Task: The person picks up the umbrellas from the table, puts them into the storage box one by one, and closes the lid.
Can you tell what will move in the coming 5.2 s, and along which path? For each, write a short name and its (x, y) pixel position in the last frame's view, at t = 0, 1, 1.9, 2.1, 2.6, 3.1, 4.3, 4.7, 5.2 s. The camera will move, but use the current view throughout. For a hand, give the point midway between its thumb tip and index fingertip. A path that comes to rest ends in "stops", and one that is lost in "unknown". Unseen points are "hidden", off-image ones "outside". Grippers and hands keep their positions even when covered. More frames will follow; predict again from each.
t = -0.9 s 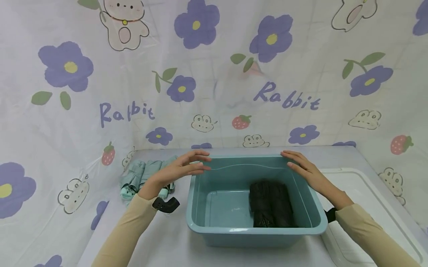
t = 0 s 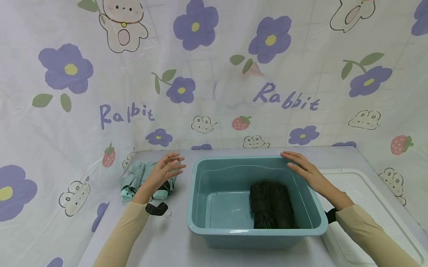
mint green folded umbrella: (167, 179) (167, 179) (171, 178) (173, 177) (173, 178) (171, 180) (173, 180) (172, 178) (176, 177)
left hand: (185, 156) (182, 165) (185, 167) (186, 167) (186, 167) (184, 167) (185, 168) (184, 164) (189, 161)

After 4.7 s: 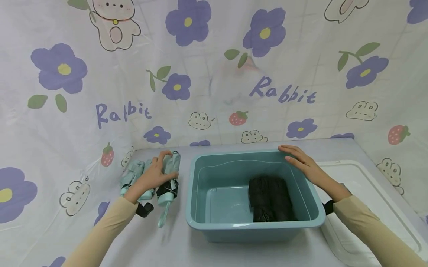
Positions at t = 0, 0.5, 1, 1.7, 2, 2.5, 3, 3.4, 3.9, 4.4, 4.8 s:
mint green folded umbrella: (169, 176) (172, 173) (175, 169) (187, 167) (192, 166) (204, 169) (216, 172) (226, 175) (236, 181) (242, 189) (246, 195)
left hand: (182, 161) (186, 158) (188, 154) (199, 151) (201, 150) (212, 152) (224, 155) (231, 159) (240, 164) (246, 172) (249, 177)

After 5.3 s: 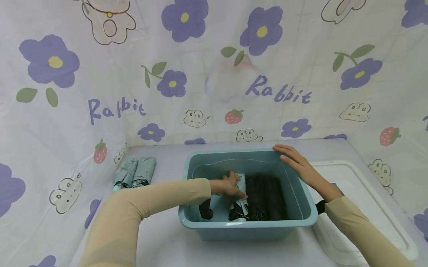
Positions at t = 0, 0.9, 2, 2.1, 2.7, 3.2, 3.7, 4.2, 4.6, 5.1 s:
left hand: (244, 183) (246, 183) (246, 173) (245, 172) (237, 166) (221, 156) (209, 155) (197, 152) (187, 150) (178, 155)

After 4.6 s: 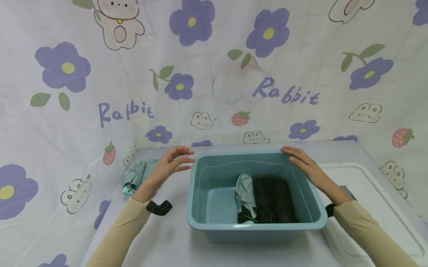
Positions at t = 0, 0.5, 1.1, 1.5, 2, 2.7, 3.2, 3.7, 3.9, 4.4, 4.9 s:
left hand: (195, 152) (185, 157) (177, 159) (174, 161) (172, 164) (166, 166) (167, 167) (169, 167) (170, 166) stops

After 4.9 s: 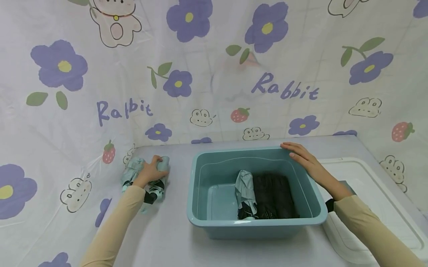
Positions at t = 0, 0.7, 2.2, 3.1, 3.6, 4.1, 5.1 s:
mint green folded umbrella: (159, 177) (165, 174) (176, 162) (190, 162) (202, 164) (209, 168) (222, 178)
left hand: (172, 163) (175, 161) (184, 148) (197, 146) (208, 148) (215, 151) (229, 161)

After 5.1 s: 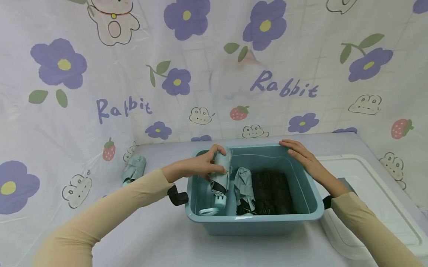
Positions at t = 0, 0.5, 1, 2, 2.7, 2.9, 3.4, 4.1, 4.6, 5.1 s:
mint green folded umbrella: (221, 176) (229, 183) (234, 188) (232, 197) stops
left hand: (227, 159) (235, 165) (240, 171) (240, 184) (241, 173) (242, 172) (241, 170) (230, 152) (210, 145) (193, 148)

